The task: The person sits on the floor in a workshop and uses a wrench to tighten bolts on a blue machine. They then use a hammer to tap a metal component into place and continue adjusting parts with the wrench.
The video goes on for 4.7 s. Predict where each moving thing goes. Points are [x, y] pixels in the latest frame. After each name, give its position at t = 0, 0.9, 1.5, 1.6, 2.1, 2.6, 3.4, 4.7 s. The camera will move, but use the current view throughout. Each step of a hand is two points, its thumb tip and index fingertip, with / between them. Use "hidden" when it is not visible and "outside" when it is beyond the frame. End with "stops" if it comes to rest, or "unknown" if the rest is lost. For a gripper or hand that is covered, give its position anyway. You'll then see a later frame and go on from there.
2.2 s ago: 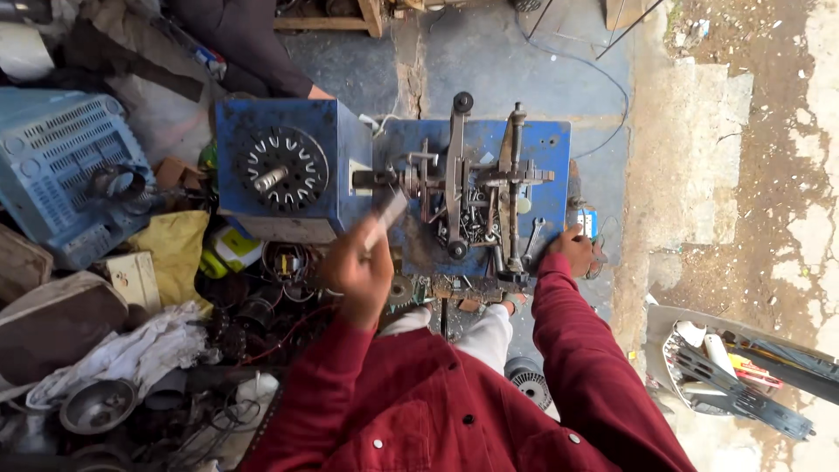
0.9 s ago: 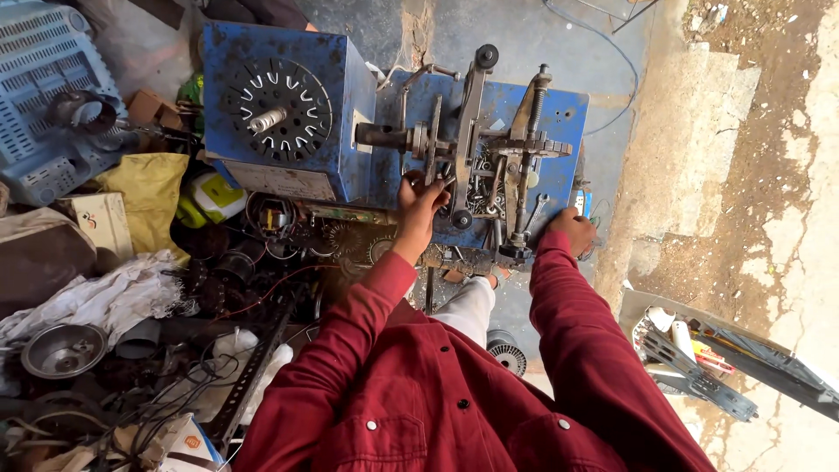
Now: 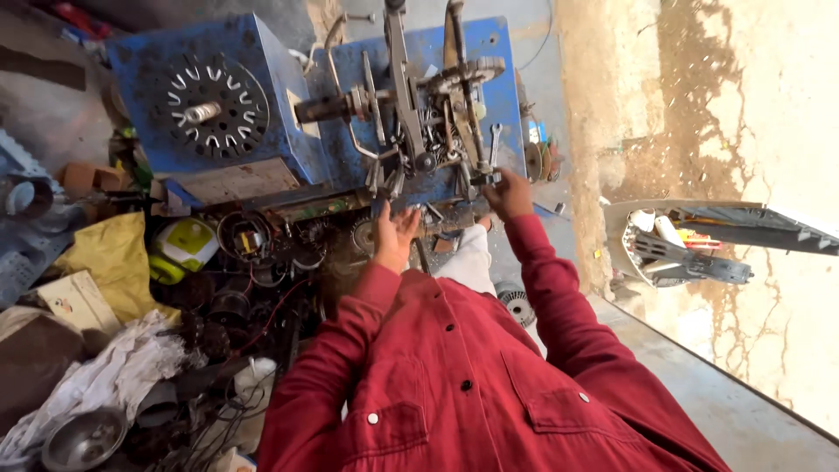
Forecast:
triangular metal bracket: hidden [436, 228] [416, 234] [410, 239] [385, 225] [388, 186] [385, 167] [383, 158]
left hand: [388, 200]/[397, 203] [412, 240]/[419, 243] [390, 250]/[391, 250] [389, 257]/[385, 256] [370, 244]/[368, 248] [379, 187]/[377, 194] [365, 166]/[368, 171] [360, 145]/[362, 152]
right hand: [485, 186]/[493, 170] [429, 257]/[444, 224] [410, 259]/[423, 229] [407, 261]/[419, 233] [394, 242]/[412, 219] [427, 162]/[424, 137] [413, 140]/[413, 133] [408, 124]/[411, 122]

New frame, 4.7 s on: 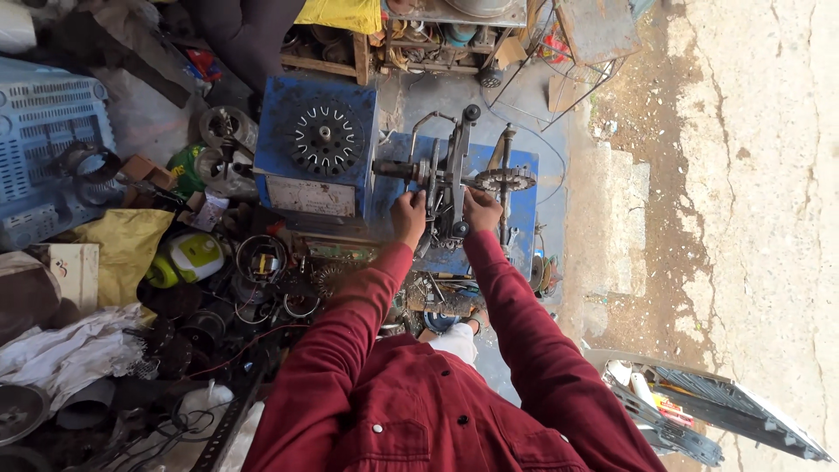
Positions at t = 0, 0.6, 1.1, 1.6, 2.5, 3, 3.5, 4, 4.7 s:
triangular metal bracket: [437, 206] [438, 200] [435, 202] [434, 204] [435, 208] [435, 209] [431, 199] [435, 186] [435, 186]
left hand: [424, 189]/[422, 196] [425, 186]/[427, 196] [426, 187]/[428, 189] [426, 188]/[429, 190] [429, 193]/[429, 197] [432, 195]/[432, 194] [425, 193]/[426, 185] [463, 261]/[463, 255] [482, 248]/[482, 238]
right hand: [465, 186]/[466, 187] [465, 178]/[467, 181] [465, 178]/[465, 181] [464, 178]/[464, 182] [463, 184]/[461, 187] [466, 180]/[466, 183] [547, 229]/[543, 216] [499, 251]/[498, 242] [498, 247]/[487, 252]

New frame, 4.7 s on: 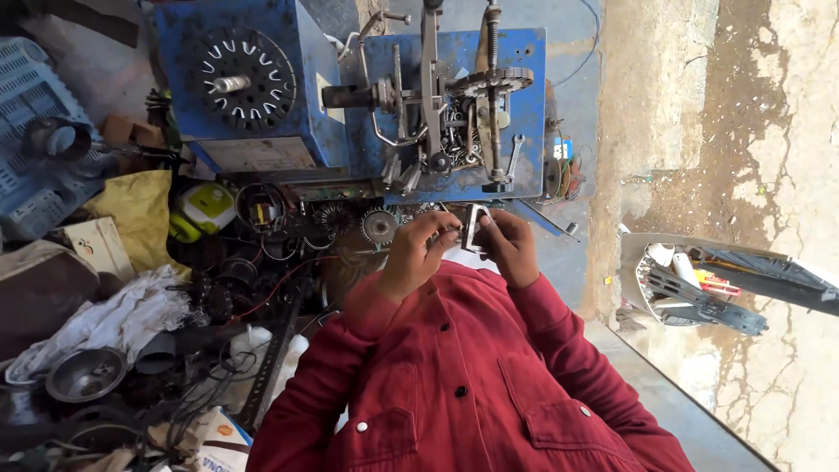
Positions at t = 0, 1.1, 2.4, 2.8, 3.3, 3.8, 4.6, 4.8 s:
triangular metal bracket: [475, 229] [420, 263] [380, 3] [388, 14] [398, 10] [406, 29] stops
left hand: [458, 235]/[455, 223] [409, 251]/[416, 262] [367, 4]/[359, 6] [373, 18]/[365, 25] [378, 18]/[371, 22] [392, 28]/[386, 32] [393, 17]/[389, 24] [396, 14]/[393, 29]
right hand: [483, 219]/[473, 224] [427, 267]/[429, 243] [558, 159]/[552, 168] stops

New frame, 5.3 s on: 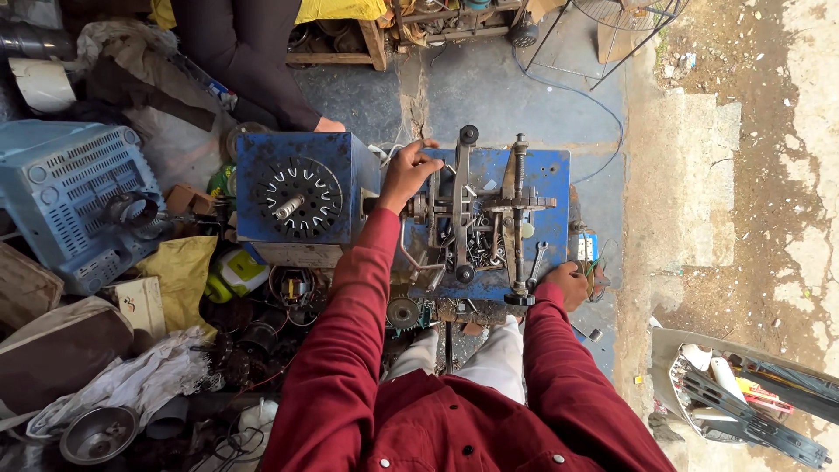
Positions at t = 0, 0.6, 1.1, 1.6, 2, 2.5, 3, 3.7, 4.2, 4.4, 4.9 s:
triangular metal bracket: [443, 176] [426, 192] [422, 198] [421, 197] [423, 197] [428, 179] stops
small grey metal former: [434, 279] [434, 279] [434, 279] [434, 279] [434, 279] [434, 279] [429, 262] [415, 294] hidden hidden hidden
small grey metal former: [417, 269] [417, 269] [417, 269] [417, 269] [417, 269] [417, 269] [417, 257] [405, 291] hidden hidden hidden
left hand: [438, 163]/[436, 149] [408, 192]/[405, 174] [404, 196]/[401, 179] [401, 201]/[402, 179] [398, 198]/[410, 165] [390, 224]/[385, 214] [431, 275]/[406, 253] [401, 312]/[397, 308] [470, 265]/[471, 259] [473, 263]/[473, 258] [456, 299]/[456, 294]
right hand: [575, 264]/[569, 275] [511, 229]/[512, 223] [433, 193]/[447, 172] [430, 195]/[445, 177] [429, 197]/[444, 178] [445, 219]/[457, 202] [500, 381]/[504, 381] [507, 431]/[508, 429] [508, 454]/[511, 448] [521, 458]/[525, 454] [556, 366]/[575, 346]

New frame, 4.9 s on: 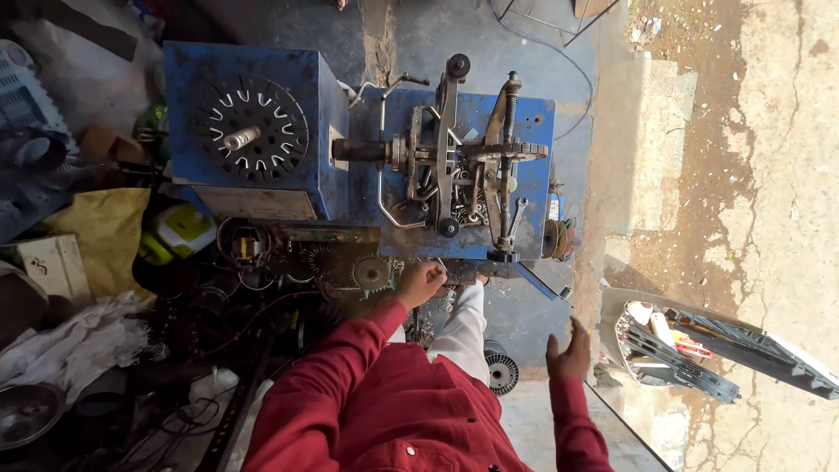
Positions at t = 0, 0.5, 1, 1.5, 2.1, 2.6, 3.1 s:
blue crank handle: [537, 281] [503, 294] [449, 277] [457, 264] stops
left hand: [444, 268]/[443, 262] [407, 214]/[404, 199] [404, 225]/[400, 212] [410, 229]/[404, 215] [402, 246]/[397, 228] [402, 264]/[395, 264] [423, 257]/[416, 230]
right hand: [548, 335]/[569, 314] [505, 319]/[513, 310] [438, 309]/[441, 287] [438, 325]/[436, 311] [501, 272]/[507, 264] [491, 291]/[501, 283] [506, 297]/[507, 290]

